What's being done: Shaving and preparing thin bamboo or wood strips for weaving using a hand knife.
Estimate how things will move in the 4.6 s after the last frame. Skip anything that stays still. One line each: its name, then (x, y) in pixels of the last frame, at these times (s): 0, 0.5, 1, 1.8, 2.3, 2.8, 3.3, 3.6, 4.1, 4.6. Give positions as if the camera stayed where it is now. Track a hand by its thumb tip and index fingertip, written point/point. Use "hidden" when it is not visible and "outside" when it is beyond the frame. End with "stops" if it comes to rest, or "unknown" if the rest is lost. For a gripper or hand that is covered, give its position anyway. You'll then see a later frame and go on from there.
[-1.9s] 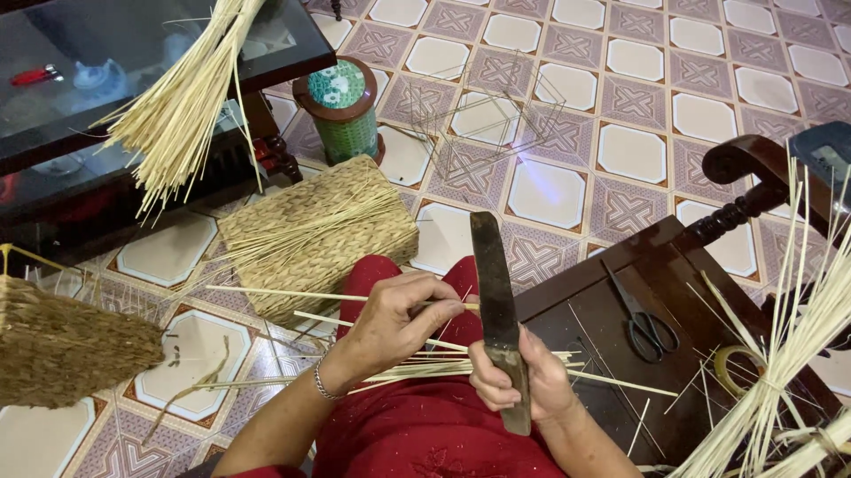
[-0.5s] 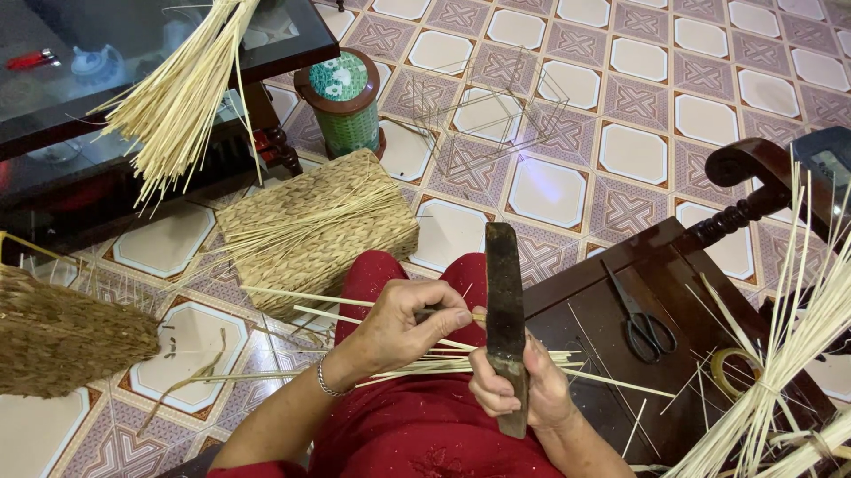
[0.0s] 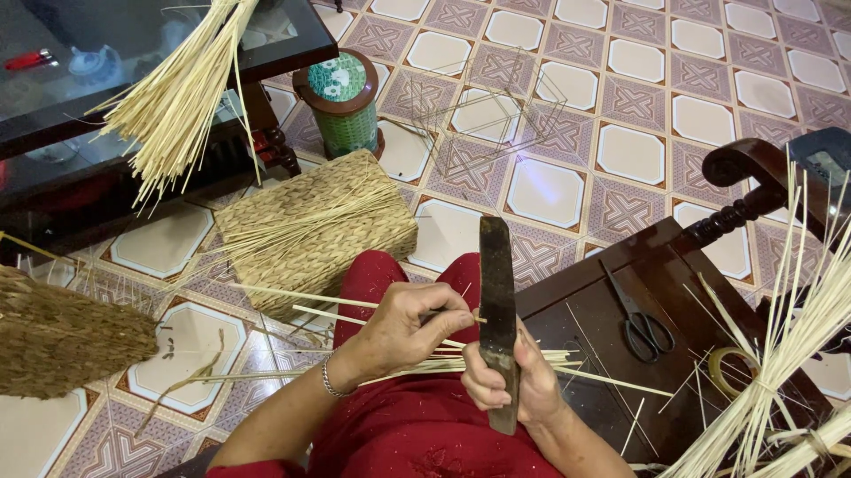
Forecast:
broad knife with wooden handle: (499, 323) (504, 318) (494, 311) (522, 301) (496, 299) (473, 263) (518, 214) (561, 183) (623, 190) (572, 228)
thin bamboo strip: (359, 303) (356, 309) (367, 313) (422, 296) (482, 291) (491, 255) (503, 233) (492, 260) (395, 289) (306, 217)
left hand: (468, 318)/(467, 319) (463, 316)/(454, 316) (472, 312)/(470, 309) (440, 300)/(435, 304) (468, 292)/(462, 272) (463, 300)/(466, 303) (440, 314)/(447, 318) (422, 335)/(429, 340) (387, 301)/(391, 300) (312, 220)/(316, 217)
right hand: (525, 335)/(479, 316) (529, 326)/(463, 309) (520, 326)/(475, 309) (545, 309)/(487, 285) (513, 313)/(475, 287) (486, 286)/(510, 240) (532, 235)/(560, 188) (567, 205)/(596, 166) (629, 195)/(626, 176) (575, 235)/(565, 222)

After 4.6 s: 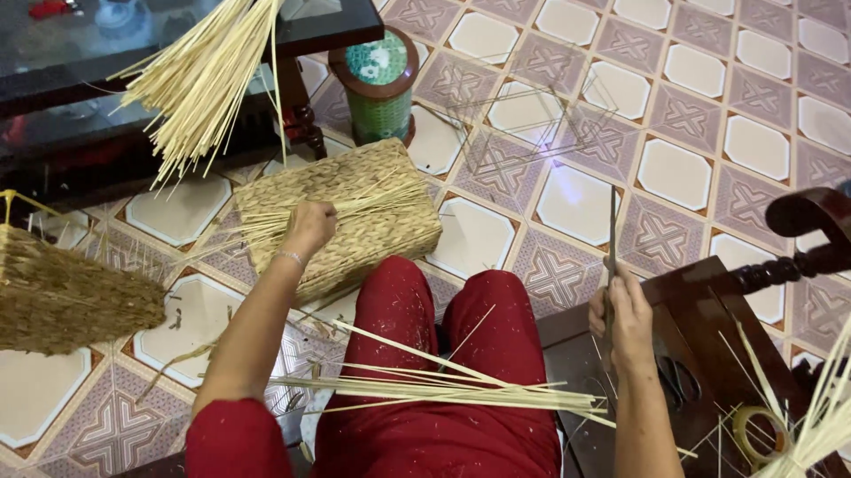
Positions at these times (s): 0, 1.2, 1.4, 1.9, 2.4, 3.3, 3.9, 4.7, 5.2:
broad knife with wooden handle: (612, 272) (569, 264) (560, 256) (547, 246) (526, 268) (513, 348) (543, 376) (536, 383) (536, 389)
thin bamboo strip: (326, 212) (320, 218) (323, 220) (323, 217) (344, 192) (352, 321) (389, 341) (387, 347) (386, 347)
left hand: (332, 216)/(336, 213) (326, 239)/(331, 237) (332, 235)/(333, 232) (334, 232)/(338, 226) (378, 191)/(375, 190) (487, 337)/(484, 323) (498, 364)/(498, 357) (500, 380)/(504, 374) (503, 395)/(510, 384)
right hand: (615, 282)/(605, 263) (571, 268)/(564, 254) (563, 258)/(558, 249) (550, 251)/(546, 242) (532, 266)/(504, 247) (542, 356)/(487, 334) (576, 388)/(509, 351) (570, 401)/(506, 360) (571, 410)/(506, 364)

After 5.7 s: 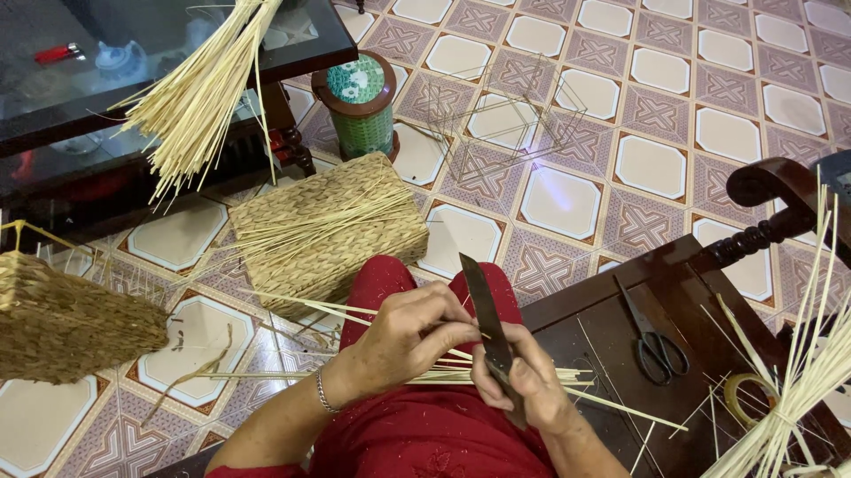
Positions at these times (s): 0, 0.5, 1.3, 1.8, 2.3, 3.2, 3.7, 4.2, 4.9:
broad knife with wooden handle: (492, 339) (490, 338) (484, 332) (483, 328) (482, 265) (624, 218) (575, 249) (562, 245) (597, 297)
thin bamboo strip: (367, 312) (378, 318) (458, 322) (495, 323) (477, 280) (338, 273) (312, 221) (323, 217) hidden
thin bamboo strip: (452, 352) (452, 352) (452, 352) (452, 352) (452, 352) (452, 352) (452, 352) (452, 352) (441, 366)
left hand: (477, 335)/(469, 325) (455, 330)/(447, 328) (466, 323)/(454, 316) (466, 314)/(459, 309) (468, 306)/(472, 312) (354, 264)/(363, 260) (315, 237)/(321, 230) (339, 227)/(330, 207) (442, 348)/(433, 352)
right hand: (520, 363)/(477, 331) (513, 356)/(468, 317) (510, 343)/(463, 322) (506, 339)/(460, 316) (492, 292)/(495, 255) (622, 228)/(645, 201) (575, 254)/(587, 228) (566, 255)/(574, 225) (606, 328)/(612, 289)

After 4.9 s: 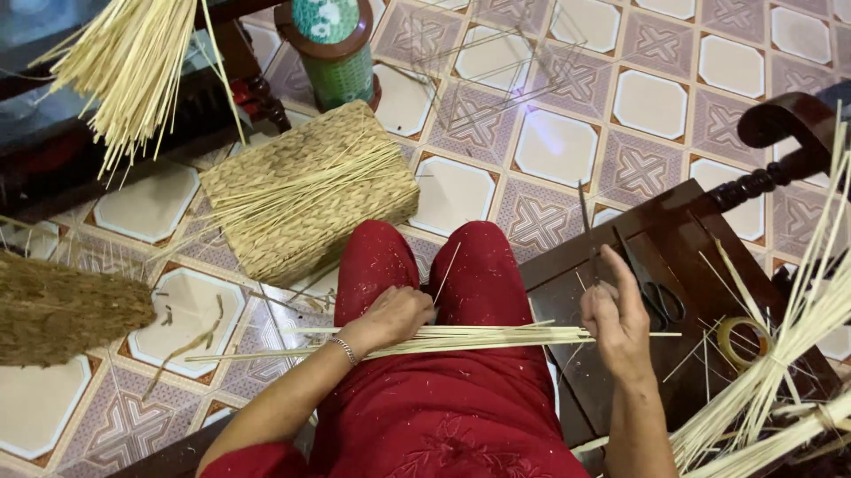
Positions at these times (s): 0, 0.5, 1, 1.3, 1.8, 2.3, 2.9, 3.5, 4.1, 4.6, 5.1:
broad knife with wooden handle: (592, 259) (616, 273) (592, 280) (512, 296) (518, 310) (520, 317) (516, 318) (512, 307) (524, 311) (508, 310) (494, 307)
thin bamboo strip: (432, 329) (435, 282) (423, 272) (373, 293) (363, 292) (374, 292) (374, 295) (377, 299) (392, 295) (410, 299) (409, 300)
left hand: (431, 315)/(422, 318) (415, 289)/(417, 286) (387, 279)/(391, 276) (467, 299)/(468, 275) (465, 301)/(464, 297) (462, 305)/(459, 304) (468, 312)/(463, 311) (475, 305)/(462, 305) (460, 308)/(456, 306) (470, 314)/(466, 314) (470, 312)/(466, 311)
right hand: (601, 291)/(608, 250) (626, 297)/(615, 258) (620, 291)/(577, 272) (536, 306)/(486, 275) (548, 322)/(488, 287) (551, 324)/(486, 298) (547, 333)/(487, 305) (534, 313)/(472, 299) (551, 323)/(476, 295) (533, 323)/(475, 310) (525, 318)/(473, 317)

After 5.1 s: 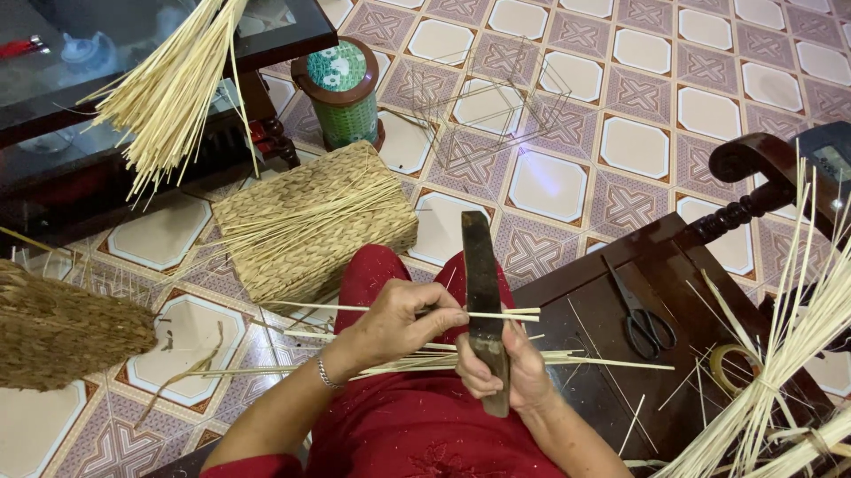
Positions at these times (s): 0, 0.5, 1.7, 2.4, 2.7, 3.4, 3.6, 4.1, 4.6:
broad knife with wooden handle: (484, 311) (498, 311) (462, 283) (608, 189) (609, 229) (529, 243) (500, 250) (615, 209) (579, 208)
thin bamboo strip: (406, 311) (425, 311) (485, 272) (507, 259) (462, 266) (473, 248) (456, 260) (445, 264) (380, 284)
left hand: (461, 316)/(459, 316) (449, 315)/(446, 316) (464, 320)/(464, 327) (424, 344)/(425, 354) (408, 306)/(409, 309) (397, 271)/(392, 256) (423, 282)/(421, 261) (378, 290)/(384, 289) (357, 289)/(360, 294)
right hand: (512, 320)/(465, 321) (519, 318)/(458, 309) (472, 306)/(501, 259) (608, 212)/(638, 182) (630, 232)/(577, 216) (544, 244)/(521, 260) (515, 248)/(483, 249) (633, 213)/(579, 191) (582, 224)/(590, 198)

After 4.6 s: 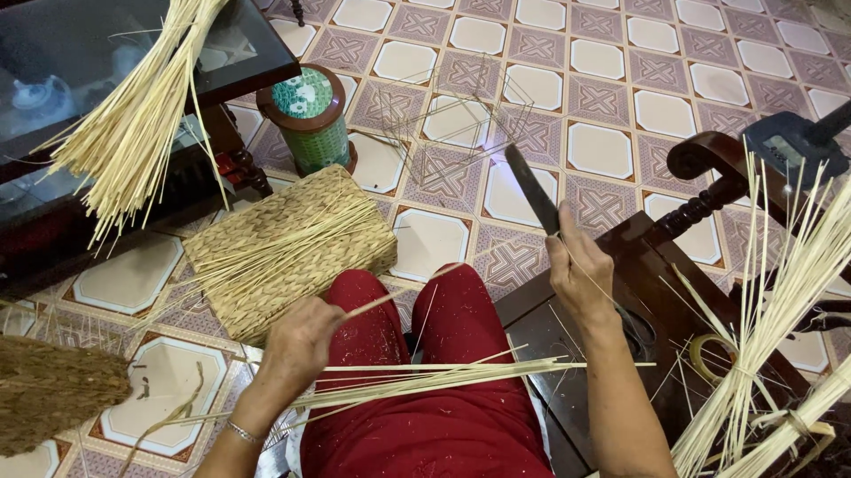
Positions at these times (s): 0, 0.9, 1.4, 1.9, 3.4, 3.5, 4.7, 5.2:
broad knife with wooden handle: (549, 219) (573, 243) (572, 246) (579, 256) (633, 294) (633, 295) (577, 307) (515, 324)
thin bamboo strip: (362, 308) (272, 235) (295, 240) hidden hidden hidden hidden hidden
thin bamboo strip: (459, 366) (459, 366) (459, 366) (460, 353) (414, 326) (407, 330) (149, 385) (240, 329)
left hand: (337, 316)/(341, 320) (309, 216)/(314, 220) (337, 225)/(338, 227) (423, 336)/(410, 336) (321, 341)/(326, 338) (312, 344)/(315, 341) (199, 316)/(183, 326) (265, 310)/(259, 303)
right hand: (552, 235)/(559, 208) (590, 238)/(551, 232) (589, 237)/(550, 232) (600, 252)/(560, 241) (656, 301)/(619, 273) (656, 301)/(619, 273) (603, 321)/(545, 290) (539, 334)/(498, 317)

